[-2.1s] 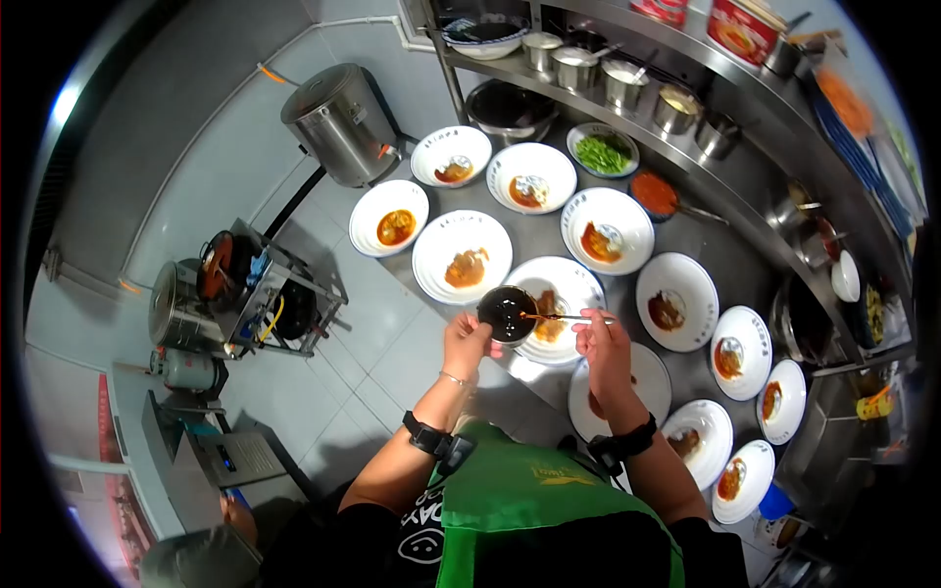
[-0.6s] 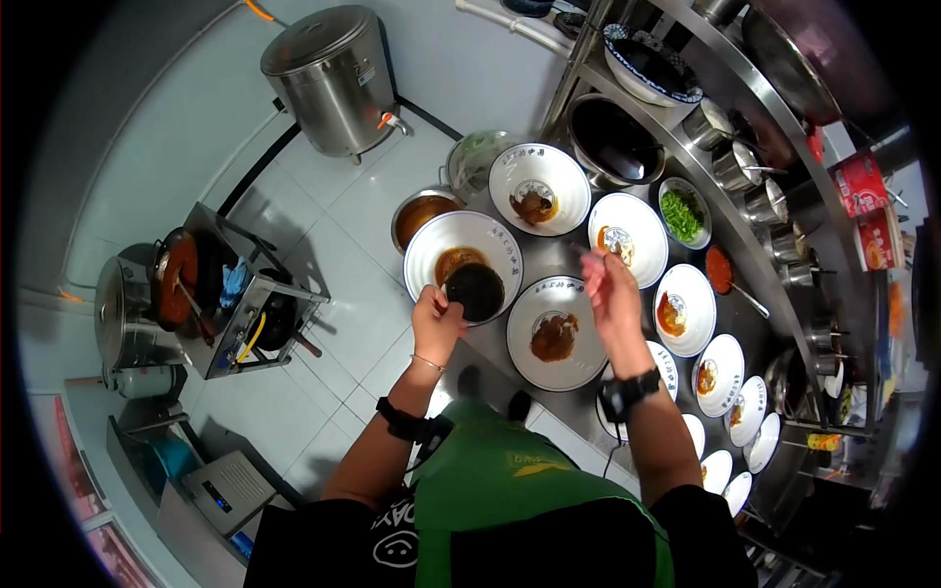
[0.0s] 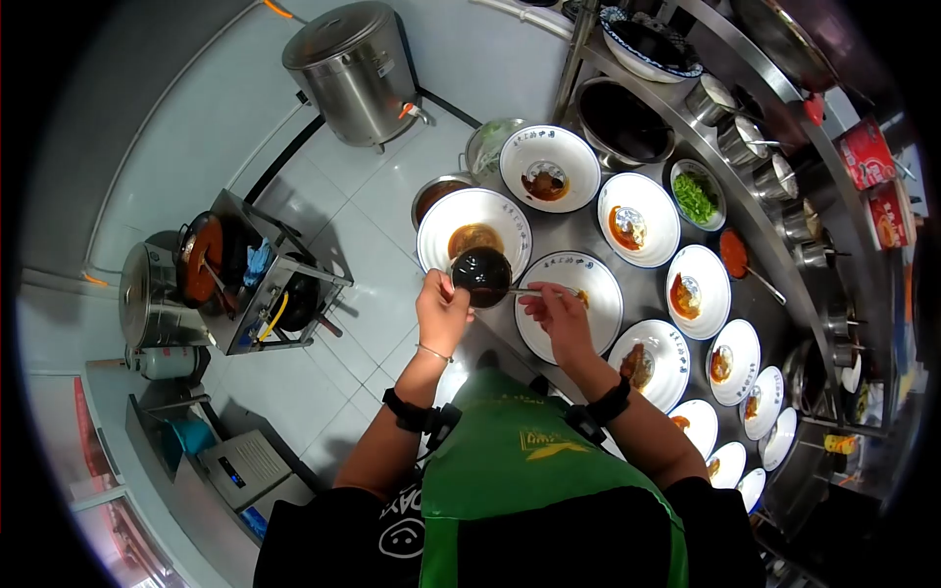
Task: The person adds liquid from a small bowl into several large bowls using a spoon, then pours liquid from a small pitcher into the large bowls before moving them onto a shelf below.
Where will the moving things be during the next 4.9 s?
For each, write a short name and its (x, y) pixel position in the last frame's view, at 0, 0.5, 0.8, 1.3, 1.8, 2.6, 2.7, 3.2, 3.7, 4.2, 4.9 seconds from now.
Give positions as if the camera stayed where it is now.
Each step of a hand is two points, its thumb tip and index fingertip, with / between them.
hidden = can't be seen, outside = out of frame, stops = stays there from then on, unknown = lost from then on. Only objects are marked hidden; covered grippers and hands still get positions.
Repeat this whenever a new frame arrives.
steel cup of dark sauce: (481, 276) (428, 274) (428, 276) (498, 276) (528, 285) (512, 294) (518, 298) (569, 314) (577, 299) (584, 277) (631, 289)
long metal sauce spoon: (516, 291) (495, 250) (515, 238) (542, 291) (591, 304) (600, 329) (602, 326) (609, 335) (619, 316) (662, 244) (664, 312)
left hand: (462, 286)/(451, 287) (415, 285)/(404, 288) (415, 287)/(405, 290) (477, 286)/(467, 287) (506, 290)/(496, 292) (493, 296)/(483, 300) (499, 302)/(490, 305) (547, 317)/(536, 318) (558, 301)/(545, 300) (567, 280)/(557, 278) (612, 289)/(605, 287)
right hand: (548, 285)/(532, 284) (534, 265)/(525, 253) (564, 245)/(551, 242) (570, 289)/(558, 283) (632, 306)/(614, 301) (613, 350)/(608, 338) (620, 348)/(616, 336) (626, 340)/(616, 332) (659, 322)/(644, 317) (677, 264)/(675, 251) (683, 322)/(677, 315)

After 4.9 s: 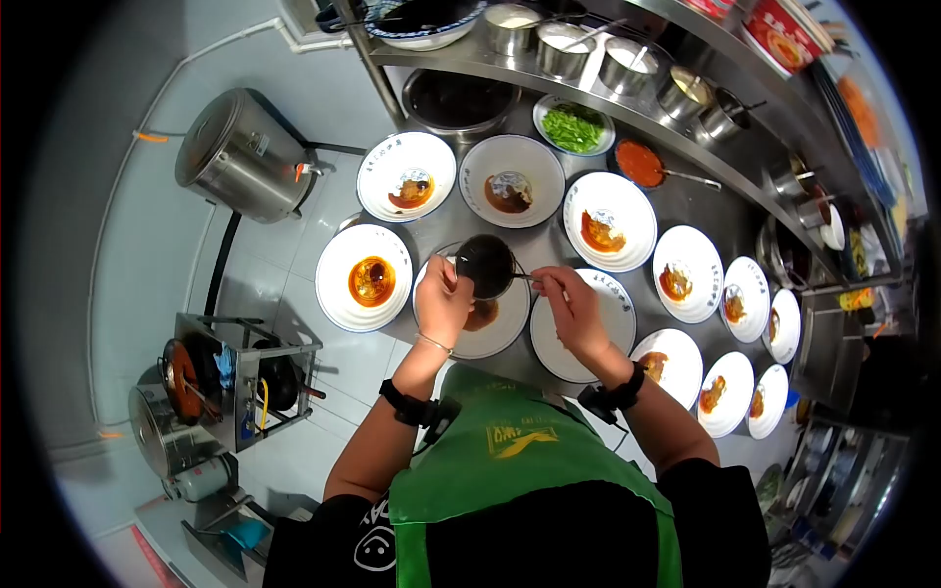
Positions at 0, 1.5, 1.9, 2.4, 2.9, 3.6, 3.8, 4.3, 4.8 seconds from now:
steel cup of dark sauce: (484, 266) (568, 253) (569, 254) (600, 275) (593, 305) (569, 307) (593, 324) (611, 345) (648, 354)
long metal sauce spoon: (522, 276) (636, 278) (640, 245) (655, 288) (627, 335) (646, 343) (641, 360) (630, 383) (667, 399)
left hand: (465, 276)/(452, 278) (549, 254)/(541, 252) (551, 259)/(543, 257) (583, 278)/(574, 275) (574, 303)/(565, 302) (550, 306)/(542, 306) (572, 321)/(563, 319) (591, 339)/(583, 336) (630, 343)/(627, 340)
right hand: (549, 277)/(542, 271) (679, 277)/(666, 278) (655, 264)/(654, 254) (687, 292)/(675, 286) (661, 338)/(646, 334) (679, 366)/(668, 358) (674, 376)/(661, 367) (662, 395)/(650, 387) (683, 410)/(673, 400)

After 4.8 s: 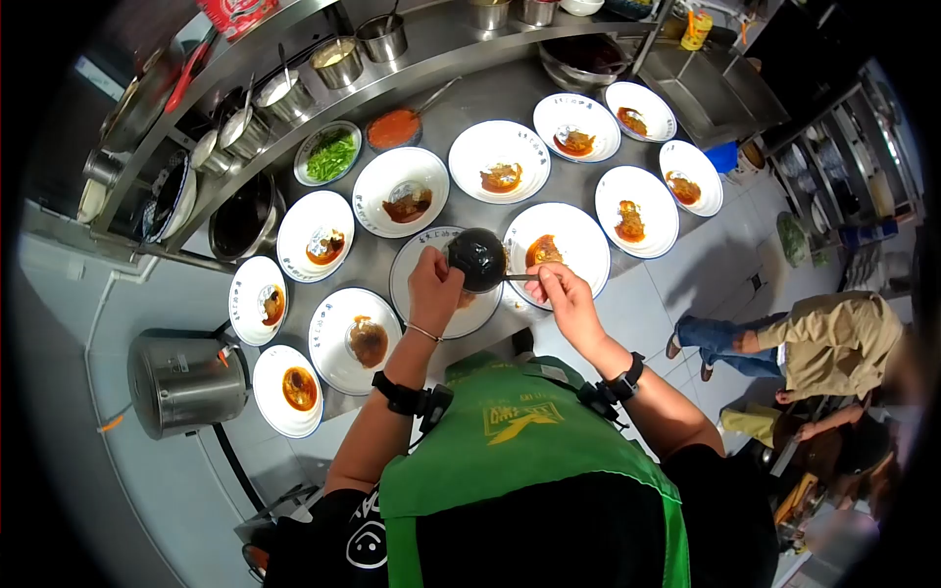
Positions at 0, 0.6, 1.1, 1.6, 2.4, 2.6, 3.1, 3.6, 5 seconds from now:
steel cup of dark sauce: (475, 259) (482, 247) (516, 249) (514, 250) (462, 230) (464, 221) (500, 208) (519, 216) (594, 217)
long metal sauce spoon: (519, 276) (567, 261) (570, 260) (559, 276) (523, 163) (533, 158) (537, 219) (568, 228) (631, 236)
left hand: (452, 266)/(442, 267) (461, 253)/(452, 254) (495, 251)/(485, 251) (494, 253)/(483, 252) (443, 239)/(435, 242) (448, 233)/(439, 236) (482, 215)/(470, 217) (499, 221)/(489, 219) (574, 217)/(566, 215)
right hand: (544, 270)/(529, 271) (605, 276)/(596, 271) (616, 263)/(600, 260) (595, 268)/(579, 269) (540, 172)/(534, 164) (564, 163)/(556, 158) (556, 215)/(548, 216) (599, 225)/(584, 226) (651, 236)/(641, 235)

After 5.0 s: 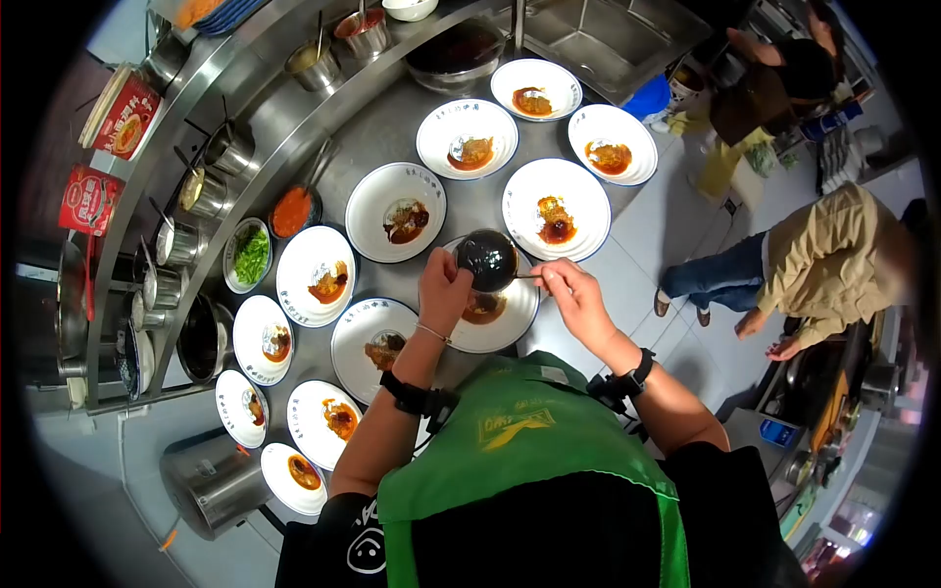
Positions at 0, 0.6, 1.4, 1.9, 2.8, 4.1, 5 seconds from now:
steel cup of dark sauce: (485, 260) (471, 266) (477, 197) (484, 182) (534, 166) (567, 167) (562, 150)
long metal sauce spoon: (525, 276) (516, 276) (491, 143) (521, 170) (605, 147) (596, 186) (607, 152)
left hand: (463, 269)/(452, 271) (450, 272)/(439, 272) (468, 213)/(459, 215) (474, 196)/(464, 198) (520, 174)/(510, 176) (552, 175)/(545, 174) (547, 155)/(539, 157)
right hand: (548, 269)/(538, 269) (536, 265)/(523, 269) (518, 123)/(508, 118) (554, 120)/(543, 126) (651, 132)/(638, 134) (638, 162)/(625, 166) (643, 129)/(631, 134)

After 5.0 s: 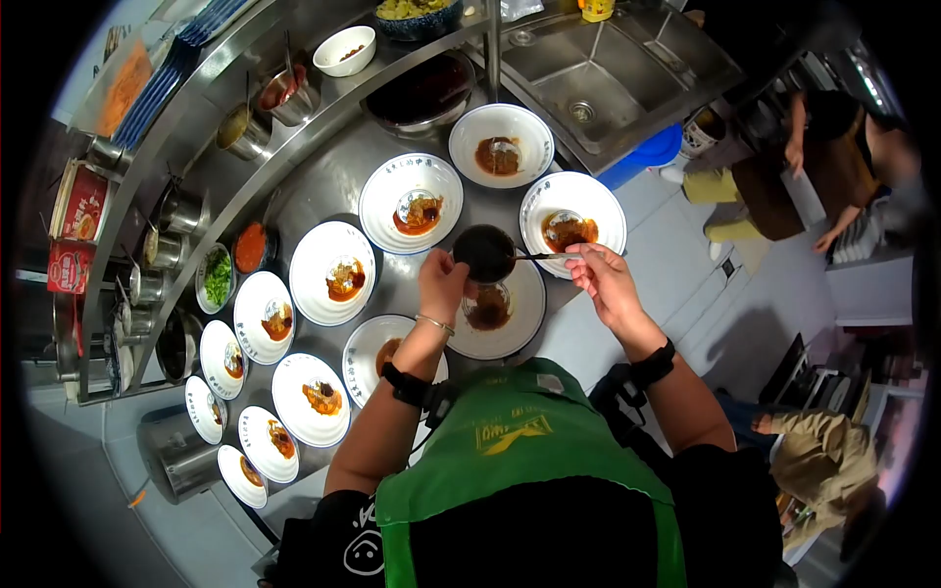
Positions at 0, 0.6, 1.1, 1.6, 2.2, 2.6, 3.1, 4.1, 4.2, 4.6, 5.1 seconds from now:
steel cup of dark sauce: (484, 254) (444, 243) (452, 227) (223, 195) (212, 184) stops
long metal sauce spoon: (544, 256) (540, 151) (492, 218) (342, 176) (191, 151) (191, 151) (191, 151) hidden hidden hidden hidden
steel cup of yellow oil: (244, 132) (244, 132) (244, 132) (244, 132) (242, 133) (293, 221) (295, 398) (254, 507) (253, 505) (238, 496) (234, 504)
metal oil spoon: (247, 103) (247, 103) (247, 103) (247, 103) (247, 99) (300, 195) (301, 388) (185, 456) (193, 442) (197, 438) (227, 498)
left hand: (463, 260)/(453, 263) (424, 249)/(414, 251) (428, 237)/(418, 239) (202, 209)/(204, 210) (226, 139)/(226, 142) (277, 243)/(270, 250) (288, 418)/(281, 426) (256, 520)/(256, 525) (256, 518)/(256, 523) (241, 508)/(241, 513) (237, 515)/(235, 520)
right hand: (585, 244)/(570, 247) (569, 155)/(561, 152) (509, 207)/(503, 199) (538, 232)/(527, 238) (529, 243)/(522, 246) (401, 230)/(393, 214) (305, 375)/(301, 375) (189, 443)/(187, 442) (197, 431)/(193, 429) (194, 423)/(196, 426) (219, 480)/(222, 484)

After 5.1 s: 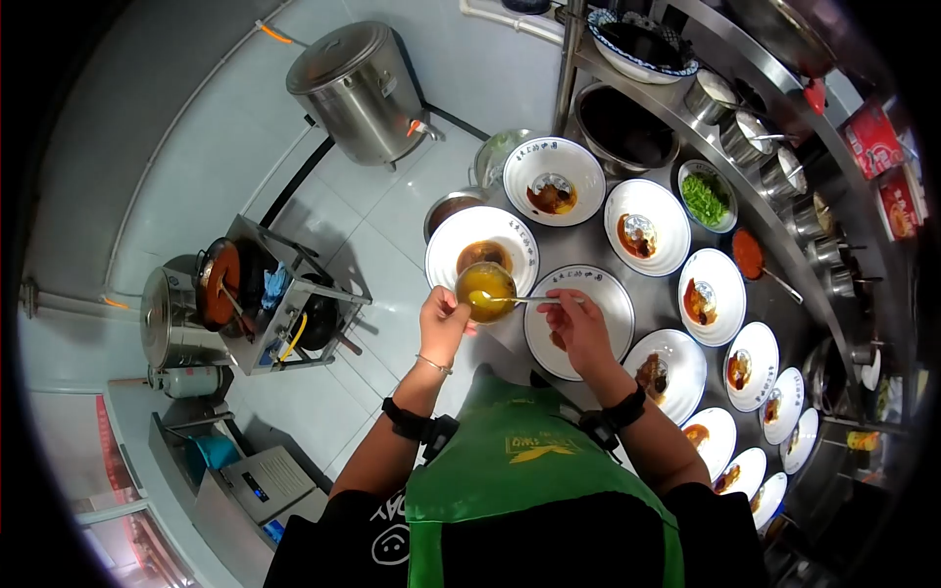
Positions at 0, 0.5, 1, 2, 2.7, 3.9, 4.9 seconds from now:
steel cup of yellow oil: (485, 293) (440, 293) (418, 288) (514, 296) (576, 314) (633, 295) (674, 362)
metal oil spoon: (522, 300) (468, 303) (481, 276) (589, 341) (609, 342) (661, 324) (700, 399)
left hand: (464, 301)/(455, 301) (423, 301)/(411, 301) (405, 295)/(394, 296) (497, 299)/(484, 300) (555, 311)/(545, 309) (615, 290)/(606, 288) (663, 352)/(659, 347)
right hand: (565, 292)/(552, 293) (501, 298)/(491, 296) (513, 290)/(510, 279) (610, 356)/(606, 346) (641, 350)/(630, 344) (681, 333)/(668, 326) (712, 425)/(708, 414)

